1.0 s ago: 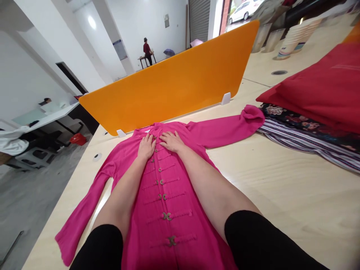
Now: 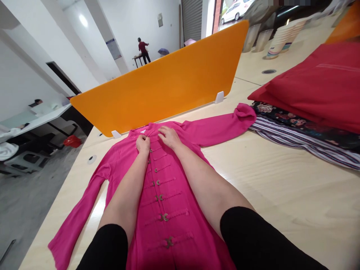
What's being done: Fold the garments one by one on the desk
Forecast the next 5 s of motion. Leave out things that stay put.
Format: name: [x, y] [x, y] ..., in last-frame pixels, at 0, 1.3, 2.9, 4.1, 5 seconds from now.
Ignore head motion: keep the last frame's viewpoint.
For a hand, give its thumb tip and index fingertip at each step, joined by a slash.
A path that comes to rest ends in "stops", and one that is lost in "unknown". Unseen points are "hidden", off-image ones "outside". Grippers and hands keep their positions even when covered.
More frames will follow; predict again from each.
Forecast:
left hand: [145, 139]/[147, 139] [154, 169]/[152, 159] [163, 192]/[162, 176] [173, 184]/[170, 170] [125, 190]/[125, 186]
right hand: [159, 133]/[156, 130] [161, 139]/[163, 133] [177, 167]/[177, 154] unknown

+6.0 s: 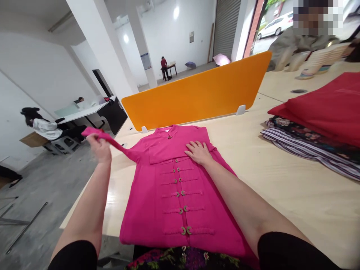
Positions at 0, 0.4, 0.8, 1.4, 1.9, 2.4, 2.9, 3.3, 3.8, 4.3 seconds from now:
right hand: [187, 150]/[186, 145] [197, 139]/[197, 133] [185, 150]/[190, 136] [196, 137]/[199, 137] [185, 148]/[186, 148] [185, 148]/[185, 146] [185, 148]/[186, 147] [186, 148]/[184, 144] [190, 148]/[183, 144] [191, 149]/[184, 147]

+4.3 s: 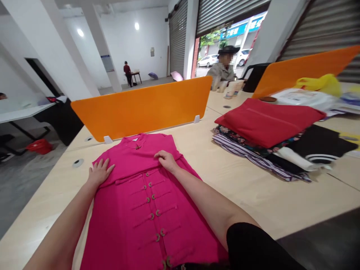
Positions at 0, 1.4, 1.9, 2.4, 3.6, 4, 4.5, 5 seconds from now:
left hand: [112, 166]/[108, 161] [157, 171]/[153, 160] [137, 162]/[134, 157] [137, 165]/[132, 158] [134, 168]/[128, 162] [118, 203]/[114, 190] outside outside
right hand: [160, 160]/[153, 159] [170, 140]/[167, 139] [163, 146]/[161, 142] [147, 155]/[151, 153] [156, 166]/[156, 157] [170, 186]/[166, 176] unknown

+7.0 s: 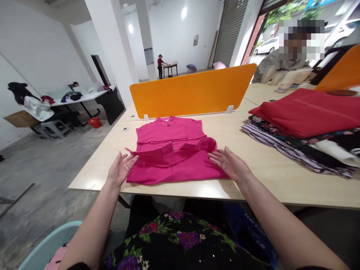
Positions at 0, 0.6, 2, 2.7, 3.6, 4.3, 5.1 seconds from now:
magenta buttoned shirt: [173, 151] [176, 152] [177, 159] [175, 160] [173, 160] [178, 158] [177, 156]
left hand: [122, 152]/[127, 153] [139, 182]/[146, 177] [136, 154]/[139, 153] [137, 155]/[139, 154] [135, 165]/[134, 163] [179, 155]/[176, 155] [181, 151]/[180, 153]
right hand: [223, 146]/[219, 150] [221, 176]/[212, 175] [173, 158]/[168, 155] [172, 151]/[168, 149] [175, 143]/[173, 143] [217, 153]/[218, 153] [224, 158]/[228, 158]

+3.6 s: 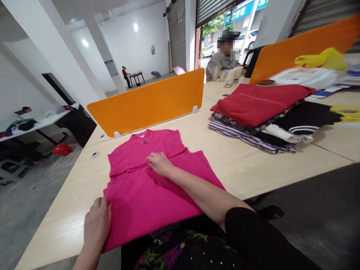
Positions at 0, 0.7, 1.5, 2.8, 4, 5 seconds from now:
magenta buttoned shirt: [155, 178] [160, 175] [158, 174] [156, 177] [156, 180] [151, 169]
left hand: [110, 203]/[110, 200] [159, 173]/[156, 173] [160, 168]/[159, 170] [170, 187]/[168, 173] [94, 254]/[116, 232] [110, 161]/[111, 162]
right hand: [151, 162]/[150, 161] [194, 160]/[195, 159] [202, 164]/[205, 163] [187, 172]/[184, 161] [221, 202]/[208, 197] [173, 137]/[172, 138]

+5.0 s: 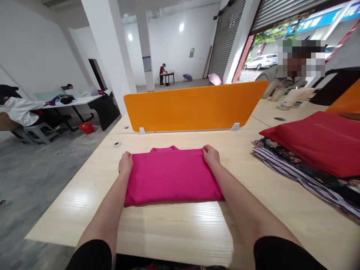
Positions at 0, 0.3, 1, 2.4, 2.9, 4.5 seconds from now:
magenta buttoned shirt: [170, 176] [169, 176] [176, 192] [140, 195] [142, 196] [166, 212]
left hand: [131, 154]/[131, 155] [146, 159]/[143, 152] [166, 203]/[162, 183] [176, 238]/[172, 221] [175, 240]/[166, 228] [138, 224]/[128, 207]
right hand: [203, 149]/[201, 149] [199, 149]/[198, 143] [200, 187]/[197, 174] [118, 226]/[117, 204] [130, 205]/[134, 185] [179, 199]/[182, 194]

